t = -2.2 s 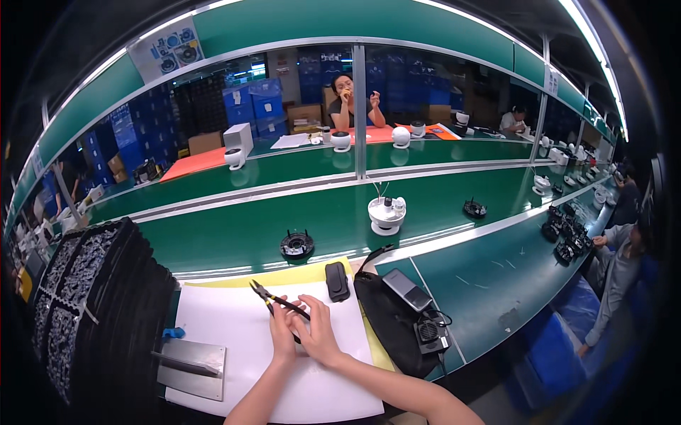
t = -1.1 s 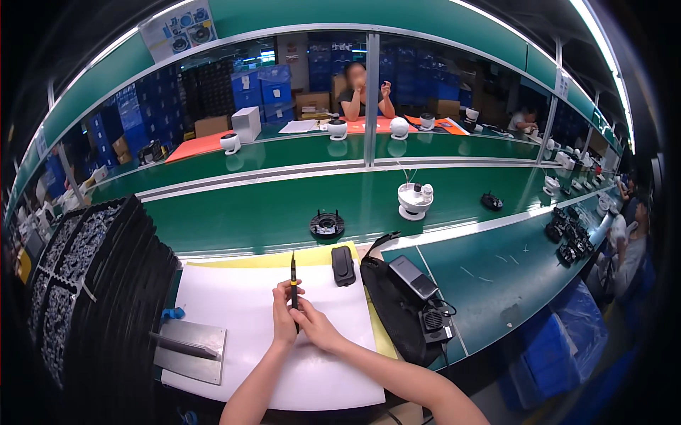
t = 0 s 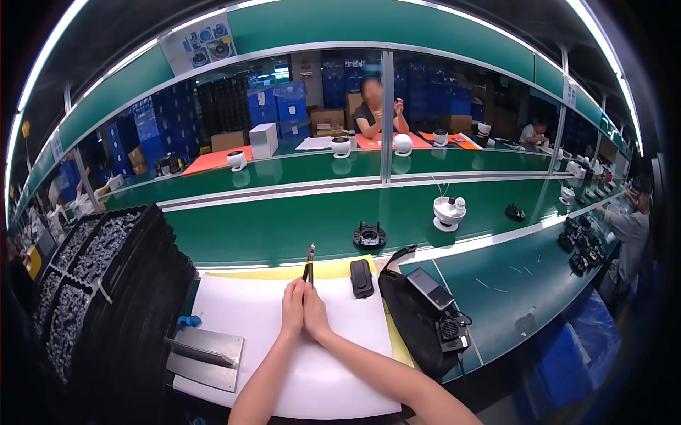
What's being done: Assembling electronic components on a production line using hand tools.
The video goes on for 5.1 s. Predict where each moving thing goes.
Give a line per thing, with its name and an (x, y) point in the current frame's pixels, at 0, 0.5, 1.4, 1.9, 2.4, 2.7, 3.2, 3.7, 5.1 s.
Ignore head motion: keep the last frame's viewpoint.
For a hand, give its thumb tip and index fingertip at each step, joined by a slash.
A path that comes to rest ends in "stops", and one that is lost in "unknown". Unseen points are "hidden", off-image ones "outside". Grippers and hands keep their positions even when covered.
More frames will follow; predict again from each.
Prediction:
black and yellow cutting pliers: (309, 266) (286, 267) (280, 268) (283, 274) (282, 272) (275, 279) (271, 276) (270, 276) (259, 272)
left hand: (298, 282)/(304, 281) (292, 283)/(291, 279) (291, 282)/(291, 277) (297, 286)/(288, 279) (291, 284)/(285, 281) (282, 286)/(280, 283) (280, 285)/(279, 279) (275, 287)/(279, 284) (262, 285)/(269, 286)
right hand: (308, 285)/(301, 293) (289, 295)/(290, 288) (299, 289)/(289, 294) (302, 288)/(290, 295) (300, 286)/(284, 299) (296, 287)/(283, 297) (291, 285)/(281, 290) (290, 285)/(277, 292) (276, 279)/(259, 289)

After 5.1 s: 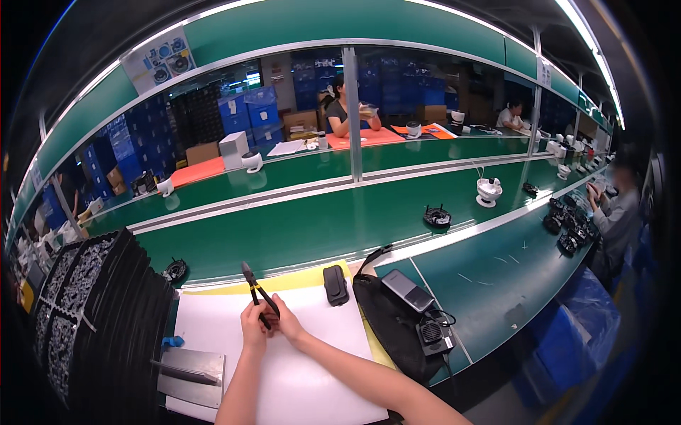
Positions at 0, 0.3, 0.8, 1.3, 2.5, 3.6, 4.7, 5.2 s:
black and yellow cutting pliers: (255, 289) (250, 286) (245, 288) (245, 287) (231, 308) (243, 306) (245, 298) (243, 303)
left hand: (261, 304)/(269, 304) (251, 301)/(261, 306) (238, 297)/(251, 312) (246, 298)/(254, 308) (248, 300)/(241, 316) (259, 297)/(267, 310) (256, 306)/(268, 311) (266, 312)/(284, 319)
right hand: (275, 295)/(258, 308) (271, 293)/(254, 311) (266, 293)/(253, 313) (263, 295)/(250, 312) (250, 308)/(251, 326) (260, 309)/(261, 326) (264, 295)/(248, 316) (266, 299)/(259, 324)

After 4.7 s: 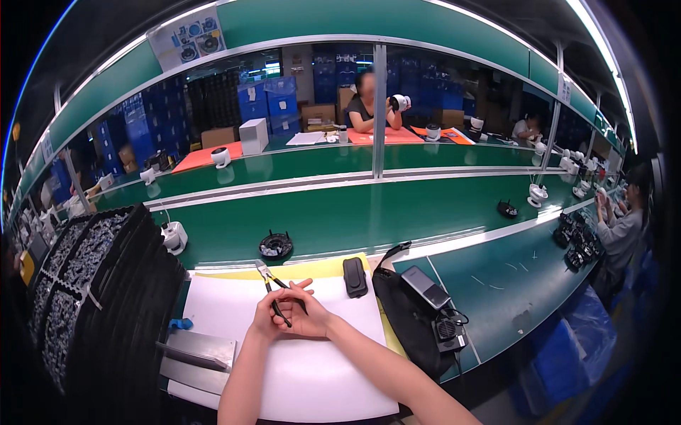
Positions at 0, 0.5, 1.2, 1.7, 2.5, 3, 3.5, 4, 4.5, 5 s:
black and yellow cutting pliers: (271, 285) (269, 290) (276, 284) (291, 267) (289, 278) (283, 295) (285, 289) (319, 241) (322, 284) (318, 305)
white round camera housing with wires: (173, 237) (173, 237) (173, 237) (173, 237) (173, 237) (214, 232) (220, 231) (263, 299) (295, 340) (295, 340)
left hand: (281, 294)/(294, 300) (293, 301)/(310, 309) (294, 289)/(312, 294) (278, 285)/(289, 283) (244, 267)/(259, 270) (207, 235)/(222, 243) (210, 235)/(212, 233) (256, 304)/(254, 301) (262, 333)/(255, 326) (268, 319)/(268, 316)
right hand: (291, 283)/(273, 304) (293, 287)/(285, 313) (294, 287)/(292, 320) (306, 276)/(281, 297) (295, 292)/(308, 279) (294, 310)/(308, 281) (291, 302)/(306, 281) (326, 254)/(324, 264) (347, 297)/(351, 268) (348, 310)/(341, 280)

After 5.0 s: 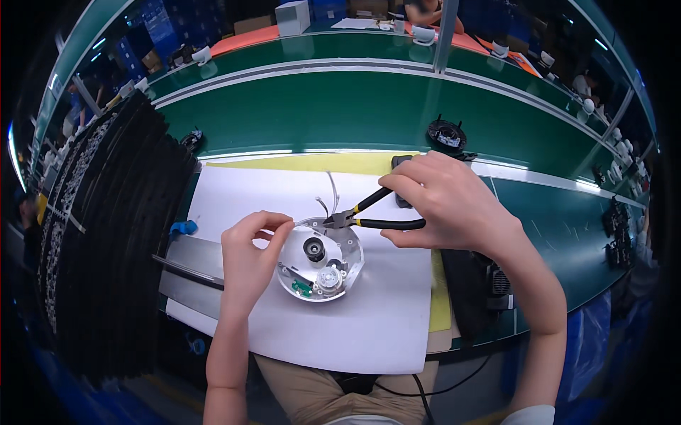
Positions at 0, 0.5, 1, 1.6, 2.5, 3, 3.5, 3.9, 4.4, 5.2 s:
black and yellow cutting pliers: (359, 217) (356, 218) (351, 220) (350, 218) (395, 214) (378, 286) (433, 251) (429, 260) (403, 284) (424, 253)
white round camera housing with wires: (319, 260) (319, 260) (319, 260) (319, 260) (319, 260) (319, 260) (319, 260) (321, 253) (364, 104) (526, 72)
right hand: (399, 230)/(397, 186) (392, 231)/(391, 189) (389, 232)/(386, 190) (387, 231)/(387, 194) (429, 237)/(428, 189) (407, 307)/(410, 272) (441, 275)/(423, 269) (437, 281)/(422, 274) (407, 308)/(411, 284) (425, 284)/(417, 253)

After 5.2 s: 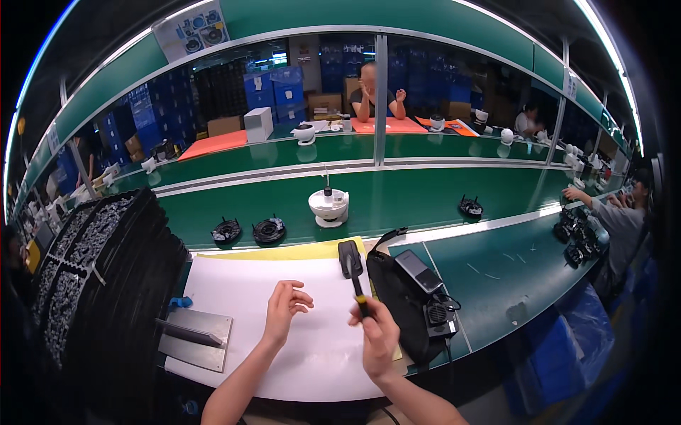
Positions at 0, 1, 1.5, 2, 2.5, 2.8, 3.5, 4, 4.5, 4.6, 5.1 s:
black and yellow cutting pliers: (360, 296) (276, 273) (277, 271) (278, 273) (265, 279) (261, 279) (261, 277) (279, 271) (278, 268) (277, 268) (292, 260)
left hand: (288, 283)/(301, 285) (287, 281)/(298, 275) (286, 283)/(297, 272) (294, 289)/(301, 278) (273, 279)/(285, 271) (257, 275)/(276, 268) (258, 272)/(280, 273) (276, 278)/(274, 272) (274, 277)/(285, 276) (275, 279)/(286, 276) (277, 272)/(277, 265)
right hand: (363, 315)/(357, 299) (301, 277)/(296, 274) (297, 282)/(294, 286) (303, 281)/(295, 295) (283, 290)/(282, 281) (269, 303)/(275, 288) (268, 305)/(275, 296) (278, 288)/(279, 291) (277, 291)/(278, 282) (278, 293)/(280, 280) (292, 285)/(297, 279)

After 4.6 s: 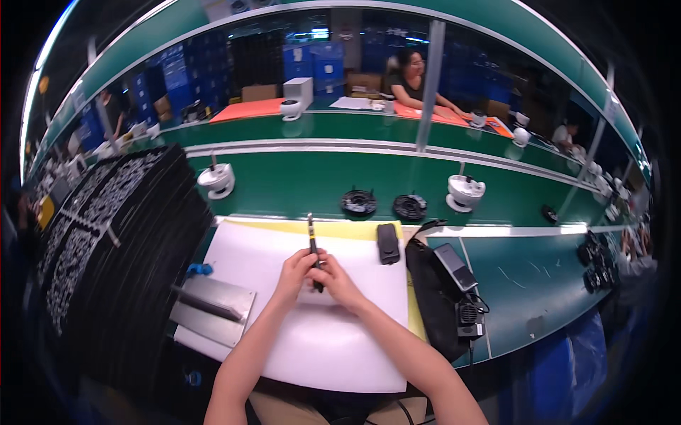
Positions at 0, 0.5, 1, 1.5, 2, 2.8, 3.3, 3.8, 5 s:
black and yellow cutting pliers: (313, 243) (329, 237) (327, 246) (329, 237) (325, 235) (384, 208) (391, 297) (364, 323) (341, 274)
white round camera housing with wires: (217, 181) (217, 181) (217, 181) (217, 181) (245, 172) (314, 298) stops
left hand: (310, 255)/(321, 253) (313, 248)/(312, 240) (265, 217)/(269, 221) (230, 186)/(238, 196) (242, 184)/(242, 184) (299, 307)/(295, 300) (279, 305)/(275, 298) (286, 285)/(286, 270) (297, 275)/(299, 271)
right hand: (312, 270)/(313, 256) (327, 264)/(331, 257) (333, 270)/(350, 248) (328, 259)/(338, 253) (321, 259)/(333, 252) (377, 234)/(369, 229) (382, 331)/(381, 302) (352, 351)/(373, 316) (380, 295)/(367, 254)

